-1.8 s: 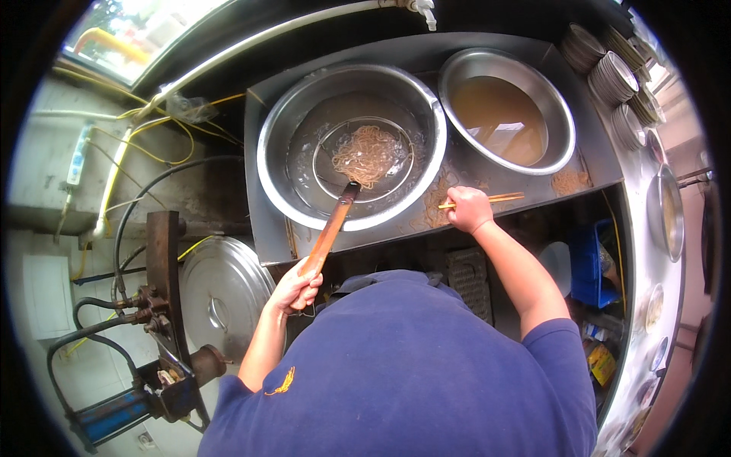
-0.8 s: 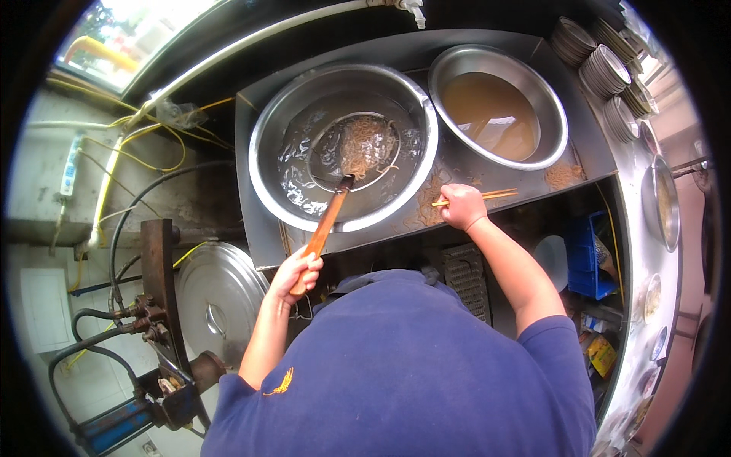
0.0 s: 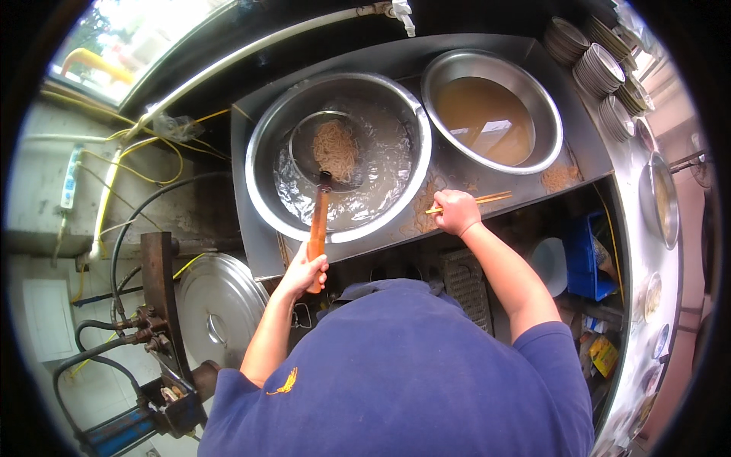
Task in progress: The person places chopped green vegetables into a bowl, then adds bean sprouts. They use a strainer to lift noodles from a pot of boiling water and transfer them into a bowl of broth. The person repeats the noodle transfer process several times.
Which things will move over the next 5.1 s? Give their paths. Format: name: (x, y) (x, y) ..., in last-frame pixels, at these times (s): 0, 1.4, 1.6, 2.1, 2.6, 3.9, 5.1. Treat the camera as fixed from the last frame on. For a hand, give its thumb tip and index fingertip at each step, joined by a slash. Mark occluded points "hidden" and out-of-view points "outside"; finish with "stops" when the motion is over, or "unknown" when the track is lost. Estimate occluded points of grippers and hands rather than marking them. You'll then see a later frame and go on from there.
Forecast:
wire mesh strainer with wooden handle: (326, 171) (338, 179) (329, 178) (367, 169) (420, 159) (552, 88) (559, 89)
pair of wooden chopsticks: (472, 202) (474, 205) (474, 205) (511, 180) (532, 144) (547, 189) (560, 205)
steel basin of brown water: (492, 112) (492, 112) (492, 112) (492, 112) (474, 120) (479, 114) (479, 114)
clump of brown noodles: (335, 149) (348, 152) (338, 151) (371, 140) (419, 126) (567, 85) hidden
left hand: (326, 257)/(322, 241) (318, 246)/(318, 243) (310, 251)/(311, 247) (358, 260)/(355, 252) (433, 256)/(421, 249) (543, 133)/(537, 125) (546, 151)/(543, 135)
right hand: (436, 209)/(441, 208) (436, 213)/(441, 210) (437, 215)/(442, 210) (476, 174)/(479, 173) (530, 153)/(541, 150) (543, 193)/(537, 194) (555, 210)/(547, 210)

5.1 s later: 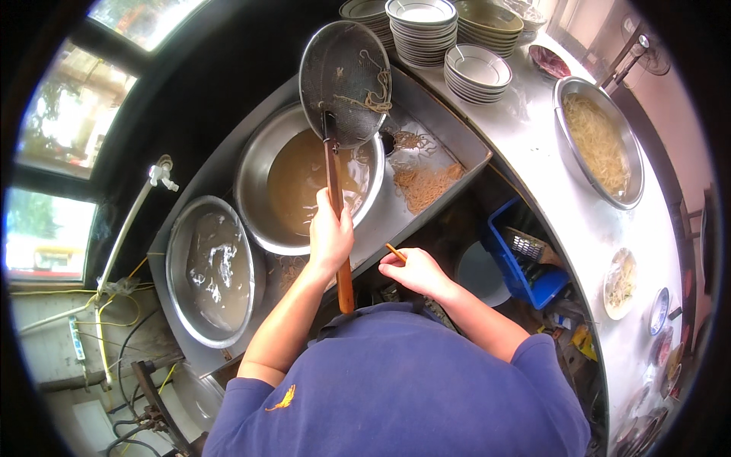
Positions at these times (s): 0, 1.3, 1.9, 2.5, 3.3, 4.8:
wire mesh strainer with wooden handle: (335, 117) (353, 118) (191, 282) (179, 291) (226, 284) (203, 289)
pair of wooden chopsticks: (397, 254) (394, 251) (357, 253) (346, 261) (336, 266) (330, 266)
left hand: (344, 208)/(334, 191) (334, 215)/(327, 195) (231, 350)/(213, 339) (199, 336)/(190, 323) (228, 325)/(229, 323) (229, 306)/(228, 306)
right hand: (382, 269)/(385, 265) (378, 267)/(383, 264) (349, 264)/(359, 256) (320, 274)/(324, 270) (308, 276)/(312, 277) (306, 271)/(309, 275)

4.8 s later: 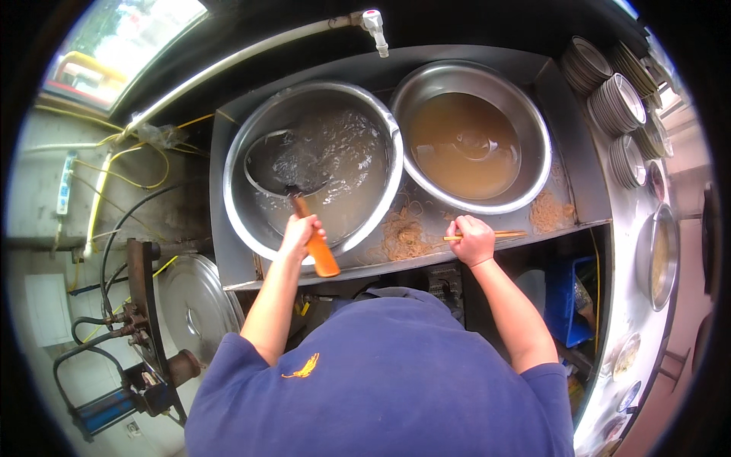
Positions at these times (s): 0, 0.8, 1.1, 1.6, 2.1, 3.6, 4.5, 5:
wire mesh strainer with wooden handle: (288, 183) (257, 210) (314, 207) (306, 178) (273, 189) (302, 163) (345, 187) (309, 179)
left hand: (314, 217)/(311, 217) (234, 273)/(234, 258) (285, 262)/(289, 247) (311, 235)/(306, 230) (274, 250)/(281, 246) (321, 226)/(321, 222) (306, 213)/(320, 215) (298, 207)/(299, 209)
right hand: (454, 227)/(459, 232) (452, 228)/(459, 235) (452, 231)/(457, 235) (449, 230)/(454, 232) (442, 228)/(446, 230) (436, 222)/(441, 223) stops

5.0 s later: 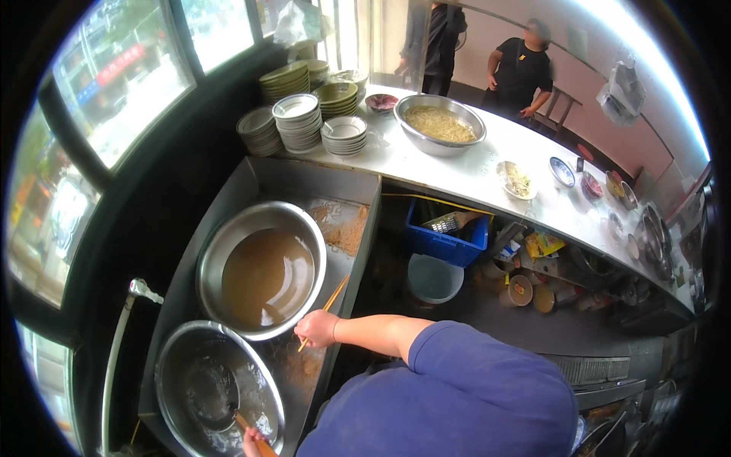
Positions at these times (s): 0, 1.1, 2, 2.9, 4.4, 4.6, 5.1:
wire mesh strainer with wooden handle: (226, 406) (240, 422) (227, 395) (297, 207) (209, 288) (213, 292) (221, 296)
pair of wooden chopsticks: (324, 311) (328, 314) (328, 315) (410, 342) (435, 349) (447, 345) (467, 344)
left hand: (242, 426)/(244, 427) (262, 450)/(266, 442) (267, 417)/(263, 416) (308, 284)/(297, 265) (229, 347)/(215, 328) (226, 340)/(212, 323) (243, 343)/(230, 329)
right hand: (305, 340)/(307, 337) (309, 331)/(315, 328) (309, 333)/(315, 331) (374, 355)/(379, 355) (438, 356)/(440, 356) (449, 352)/(452, 354) (467, 351)/(471, 355)

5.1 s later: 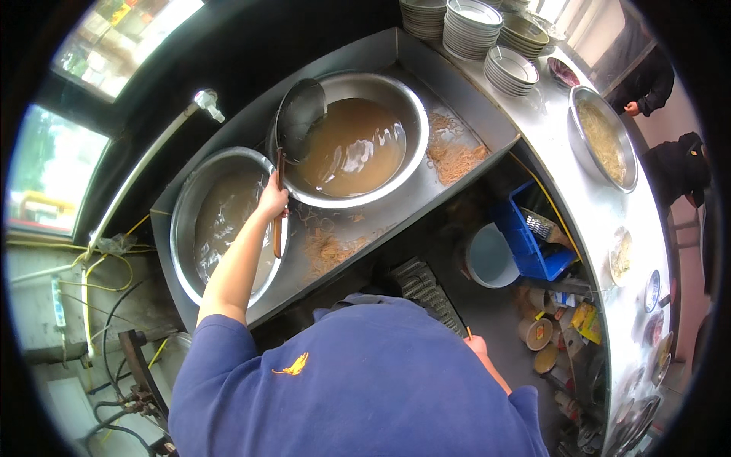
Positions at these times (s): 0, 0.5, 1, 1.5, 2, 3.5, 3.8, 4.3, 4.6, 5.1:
wire mesh strainer with wooden handle: (289, 139) (344, 161) (297, 162) (362, 150) (361, 147) (343, 164) (368, 167) (364, 171) (338, 155) (386, 87)
pair of wooden chopsticks: (469, 334) (473, 311) (480, 283) (509, 257) (507, 248) (502, 255) (500, 257) (504, 263) (500, 258) (496, 270)
left hand: (283, 193)/(279, 174) (326, 210)/(330, 197) (296, 211)/(294, 200) (361, 200)/(360, 193) (370, 197)/(365, 192) (346, 207)/(350, 204) (352, 210)/(363, 203) (350, 218)/(361, 211) (336, 196)/(344, 191) (379, 169)/(370, 152)
right hand: (464, 340)/(464, 345) (463, 318)/(464, 323) (473, 292)/(474, 296) (505, 265)/(505, 270) (504, 257)/(505, 261) (497, 264)/(498, 268) (496, 265)/(496, 270) (498, 271)/(498, 275) (494, 268)/(493, 273) (488, 277)/(487, 282)

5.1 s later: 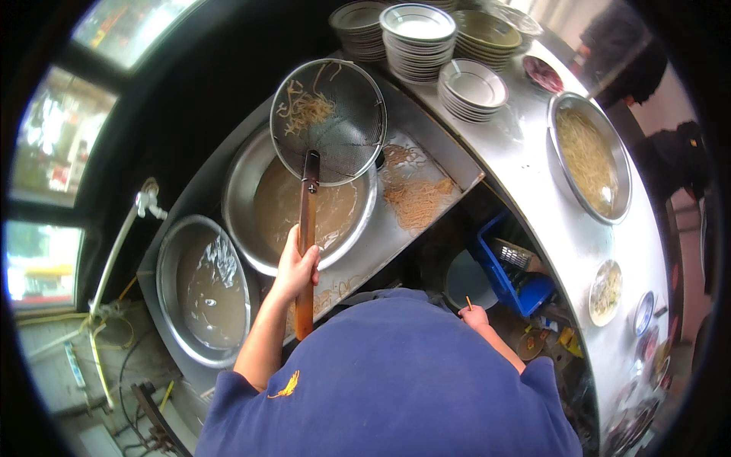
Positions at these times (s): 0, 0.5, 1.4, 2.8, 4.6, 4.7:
wire mesh strainer with wooden handle: (316, 149) (356, 143) (359, 152) (371, 151) (238, 219) (238, 220)
pair of wooden chopsticks: (469, 304) (466, 318) (468, 314) (460, 318) (460, 308) (461, 308)
left hand: (318, 248)/(309, 226) (337, 242)/(327, 211) (333, 248)/(330, 216) (333, 259)/(329, 224) (264, 286)/(247, 262) (264, 286)/(247, 263)
right hand: (462, 312)/(461, 316) (459, 325)/(456, 328) (460, 324)/(459, 328) (454, 329)/(455, 329) (454, 317)/(455, 321) (455, 317)/(455, 320)

